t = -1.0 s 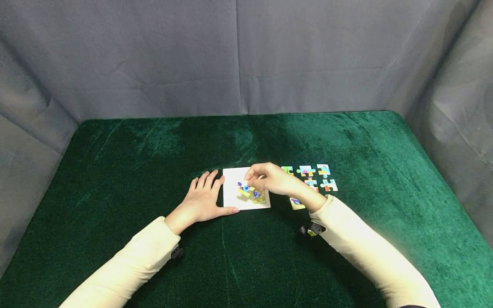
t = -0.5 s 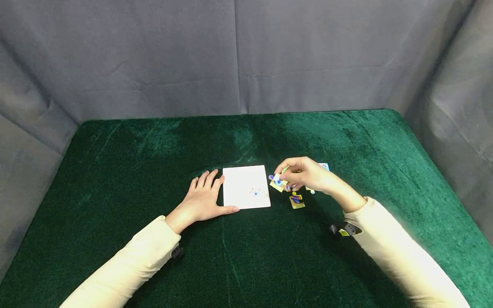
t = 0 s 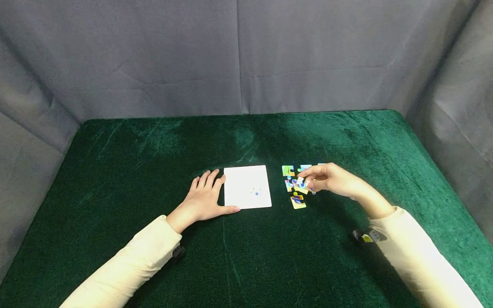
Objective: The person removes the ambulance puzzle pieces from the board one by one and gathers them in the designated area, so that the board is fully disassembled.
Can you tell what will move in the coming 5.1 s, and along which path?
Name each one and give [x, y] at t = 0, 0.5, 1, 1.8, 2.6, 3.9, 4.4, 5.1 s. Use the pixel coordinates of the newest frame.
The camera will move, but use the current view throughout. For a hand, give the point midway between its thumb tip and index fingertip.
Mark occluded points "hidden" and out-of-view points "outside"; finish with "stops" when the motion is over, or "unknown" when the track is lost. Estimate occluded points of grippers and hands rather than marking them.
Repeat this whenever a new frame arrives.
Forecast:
yellow puzzle piece with blue wheel and purple tab: [302, 186] [315, 197] [319, 202] stops
right hand: [301, 180] [314, 190] [317, 193] [318, 189] [282, 185] [258, 194] [259, 192] [261, 188]

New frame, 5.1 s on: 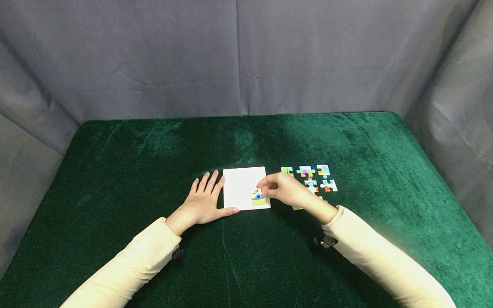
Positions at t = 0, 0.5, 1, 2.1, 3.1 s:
yellow and white corner puzzle piece with blue wheel: [259, 197] [266, 191] [300, 187] [333, 199] [337, 202]
right hand: [261, 189] [270, 185] [300, 182] [331, 194] [335, 195]

